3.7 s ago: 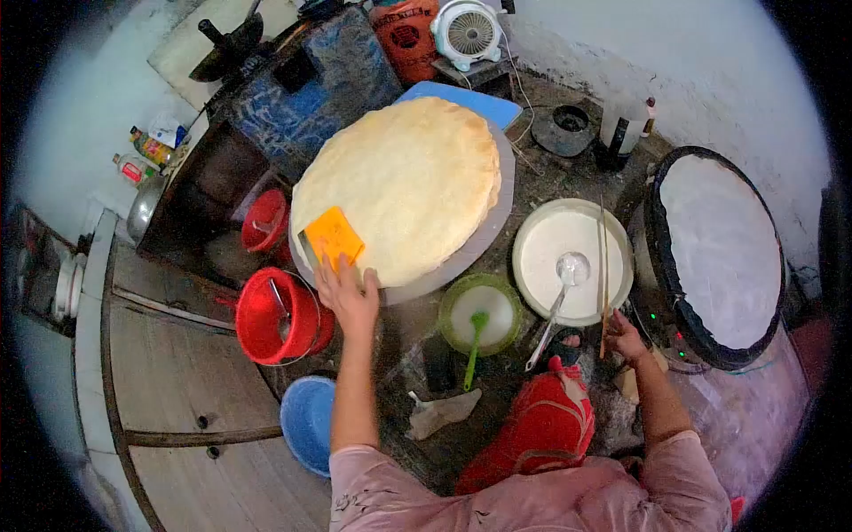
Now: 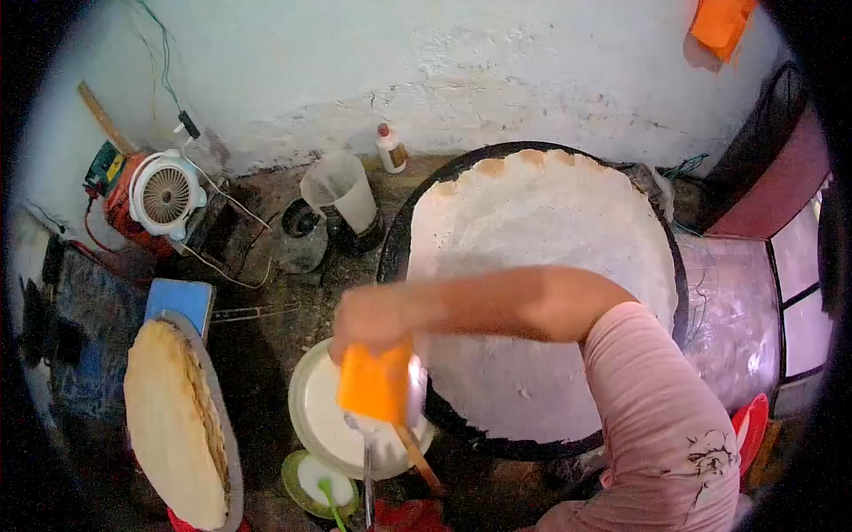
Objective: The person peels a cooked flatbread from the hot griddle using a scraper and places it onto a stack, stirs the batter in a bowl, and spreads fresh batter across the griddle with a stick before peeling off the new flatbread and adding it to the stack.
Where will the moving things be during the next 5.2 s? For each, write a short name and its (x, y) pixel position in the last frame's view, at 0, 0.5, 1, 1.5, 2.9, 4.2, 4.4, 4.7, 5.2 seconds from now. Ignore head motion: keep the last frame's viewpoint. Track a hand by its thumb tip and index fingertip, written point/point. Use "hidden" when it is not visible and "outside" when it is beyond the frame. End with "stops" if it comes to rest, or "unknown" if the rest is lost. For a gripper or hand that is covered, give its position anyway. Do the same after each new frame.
orange scraper: (377, 382) (579, 392) (693, 372) outside (526, 526) (510, 368) (488, 425) (525, 327) outside
large thin flatbread: (539, 253) (539, 253) (539, 253) (539, 253) (539, 253) (559, 239) (564, 238) (573, 226) (536, 281)
left hand: outside outside outside outside outside/(392, 521) (567, 301)/(561, 290) (584, 307)/(583, 298) (608, 267)/(604, 251) (504, 457)/(524, 447)
right hand: (383, 386)/(369, 387) (615, 403)/(635, 364) (698, 377)/(712, 360) outside/(556, 519) outside/(566, 525) (516, 387)/(513, 379) (501, 433)/(503, 426) (530, 351)/(528, 340) outside/(594, 520)

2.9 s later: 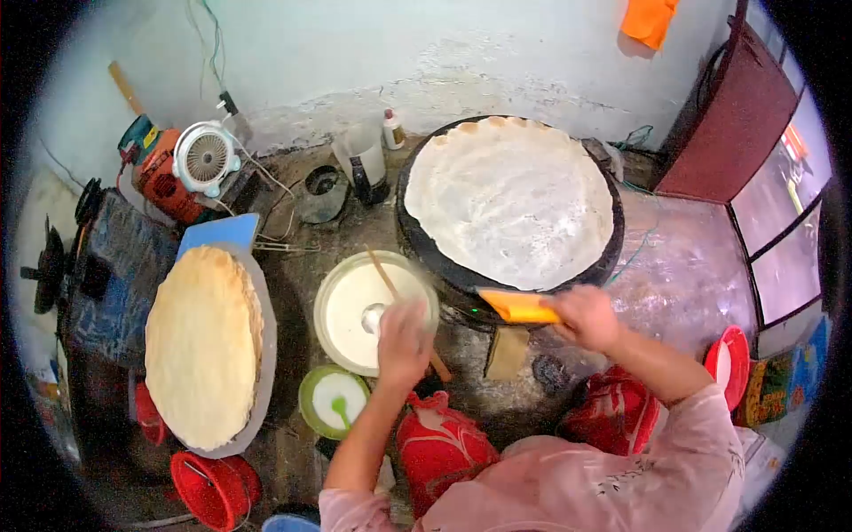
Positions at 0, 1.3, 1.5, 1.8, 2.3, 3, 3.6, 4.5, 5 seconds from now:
orange scraper: (519, 307) (462, 228) (452, 269) (467, 206) (523, 358) (535, 286) (629, 291) (614, 296) (533, 243)
large thin flatbread: (509, 202) (518, 174) (521, 172) (527, 162) (505, 201) (506, 202) (519, 177) (485, 238) (410, 208)
left hand: (430, 331)/(423, 304) (509, 159)/(506, 157) (517, 157)/(517, 155) (522, 132)/(520, 128) (493, 268)/(504, 254) (488, 282)/(498, 272) (505, 212)/(505, 208) (428, 289)/(417, 294) (348, 175)/(339, 174)
right hand: (556, 318)/(547, 297) (492, 222)/(490, 220) (488, 252)/(488, 251) (498, 204)/(496, 199) (586, 342)/(575, 322) (568, 269)/(573, 263) (659, 284)/(661, 273) (654, 287)/(646, 273) (560, 184)/(584, 119)

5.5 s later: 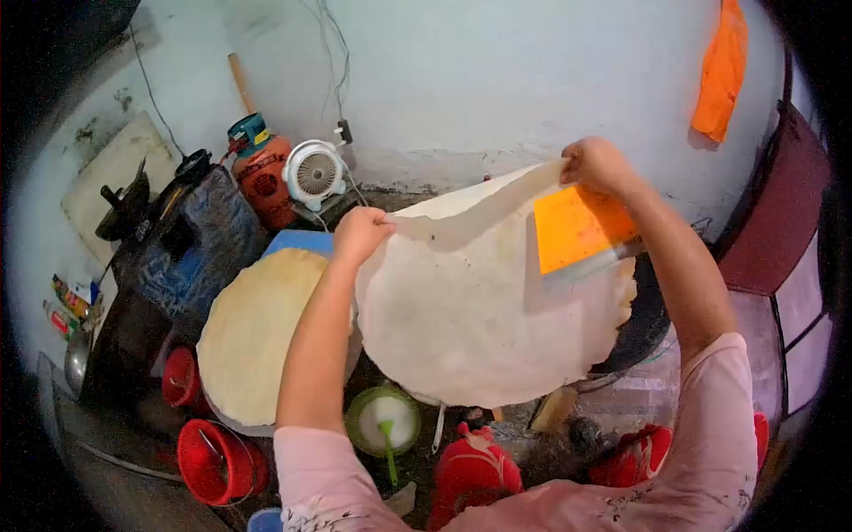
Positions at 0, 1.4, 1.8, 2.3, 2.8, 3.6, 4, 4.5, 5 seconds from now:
orange scraper: (586, 230) (509, 340) (342, 331) (288, 331) stops
large thin flatbread: (486, 293) (269, 342) stops
beige cloth rag: (401, 500) (401, 500) (401, 500) (401, 500) (401, 500) (395, 509) outside hidden hidden
left hand: (391, 227)/(383, 227) (276, 415)/(269, 402) (325, 372)/(329, 371) (276, 362)/(281, 358) (379, 507)/(367, 507) (391, 517)/(394, 514) outside unknown
right hand: (567, 175)/(568, 163) (503, 318)/(496, 328) (384, 353)/(379, 350) (504, 388)/(501, 389) (547, 440)/(544, 442) (556, 462)/(553, 466) (532, 525)/(520, 496) unknown

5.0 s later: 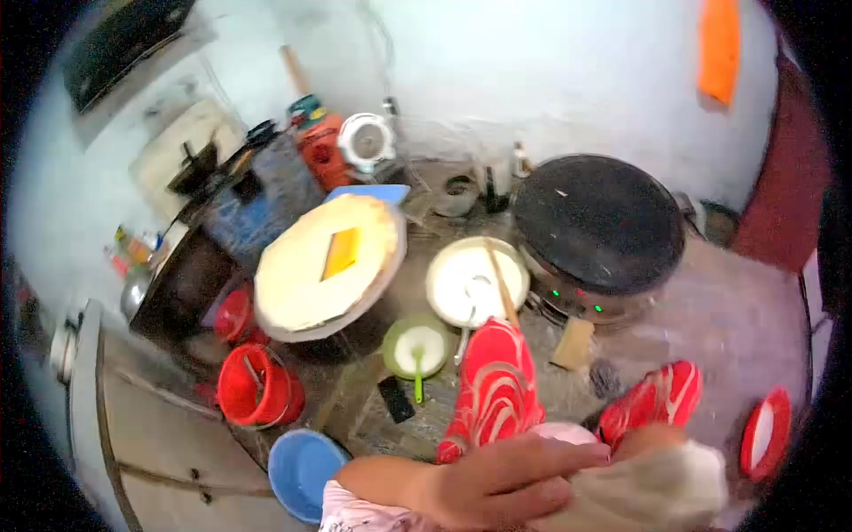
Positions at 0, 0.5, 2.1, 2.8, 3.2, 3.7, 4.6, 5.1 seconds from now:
long wooden stick: (502, 286) (502, 286) (502, 286) (502, 286) (528, 241) (485, 282) (454, 324) (515, 290)
beige cloth rag: (639, 489) (636, 523) hidden (413, 426) (406, 442) stops
green plastic spoon: (418, 374) (418, 374) (418, 374) (418, 374) (418, 369) (418, 360) (421, 353) (423, 348)
left hand: (547, 488)/(582, 448) (570, 513)/(627, 483) (454, 406)/(451, 401) (422, 415)/(416, 405) (426, 403)/(426, 393) (429, 378)/(416, 366) (421, 382)/(414, 387) (469, 324)/(477, 335)
right hand: (524, 530)/(508, 523) (503, 519)/(492, 508) (541, 391)/(541, 378) (501, 331)/(528, 315) (540, 275)/(542, 262) (519, 296)/(522, 289) (482, 313)/(482, 310) (556, 309)/(558, 301)

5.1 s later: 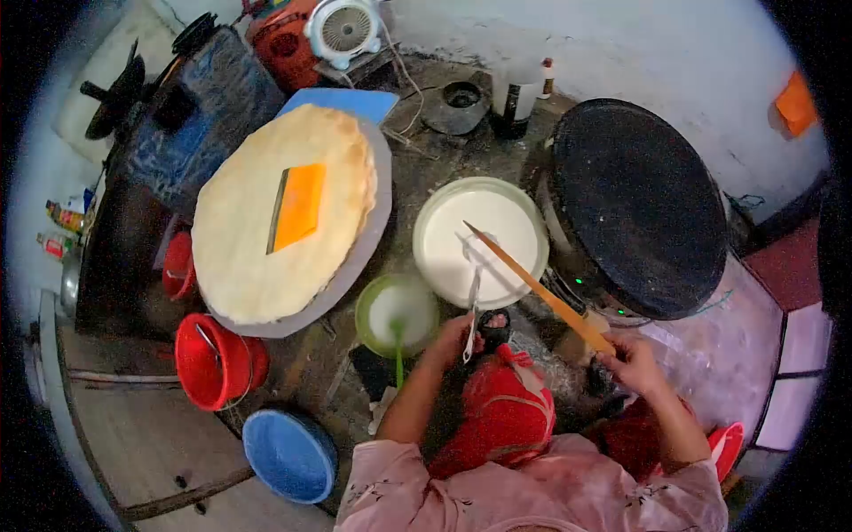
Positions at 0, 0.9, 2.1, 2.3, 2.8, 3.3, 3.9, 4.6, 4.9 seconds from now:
long wooden stick: (543, 291) (599, 288) (589, 296) (592, 300) (564, 322) (561, 316) (533, 301) (533, 296) (525, 282)
metal ladle: (475, 289) (469, 247) (502, 281) (511, 273) (462, 273) (452, 269) (438, 276) stops
left hand: (472, 315)/(480, 329) (461, 270)/(452, 274) (485, 315)/(479, 318) (496, 307)/(497, 312) (449, 313)/(456, 314) (449, 296)/(447, 301) (439, 308)/(438, 310) (444, 317)/(447, 326) (441, 321)/(442, 324)
right hand: (600, 354)/(602, 337) (646, 374)/(650, 360) (641, 374)/(646, 362) (642, 373)/(646, 360) (618, 373)/(618, 351) (607, 366)/(608, 345) (571, 342)/(571, 325) (573, 342)/(575, 323) (561, 326)/(565, 310)

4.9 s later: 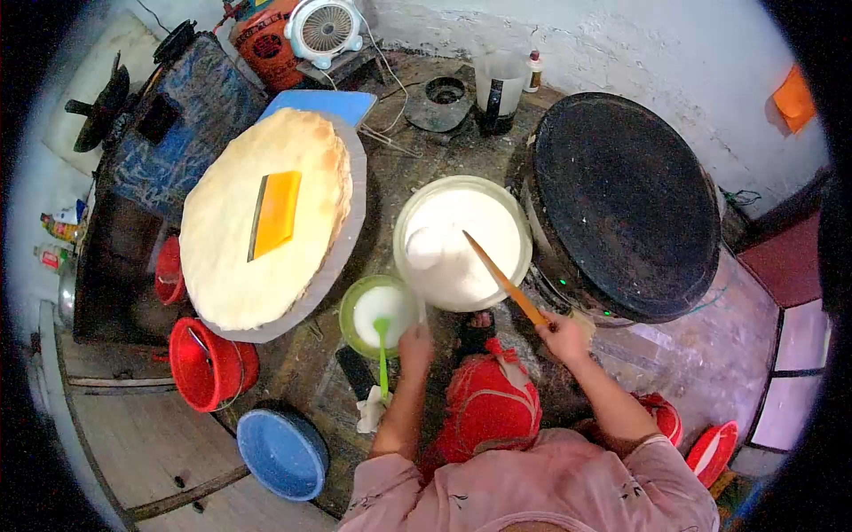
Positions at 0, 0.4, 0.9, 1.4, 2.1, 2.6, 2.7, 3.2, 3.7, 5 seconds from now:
long wooden stick: (507, 283) (502, 250) (508, 279) (492, 267) (494, 270) (476, 260) (474, 259) (470, 258) (484, 259) hidden
metal ladle: (421, 281) (428, 283) (425, 282) (439, 298) (440, 298) stops
left hand: (421, 323)/(423, 326) (430, 329)/(433, 334) (429, 322)/(430, 327) (441, 336)/(441, 342) (444, 336)/(449, 346) (446, 334)/(448, 345) (446, 334)/(449, 345) (446, 332)/(450, 340) (448, 331)/(449, 340) (453, 331)/(453, 341)
right hand: (541, 331)/(546, 313) (533, 306)/(536, 291) (546, 324)/(548, 304) (530, 308)/(531, 289) (534, 310)/(535, 293) (511, 297)/(513, 281) (509, 296)/(510, 282) (506, 298)/(506, 282) (533, 311)/(533, 290) (473, 325)/(465, 313)

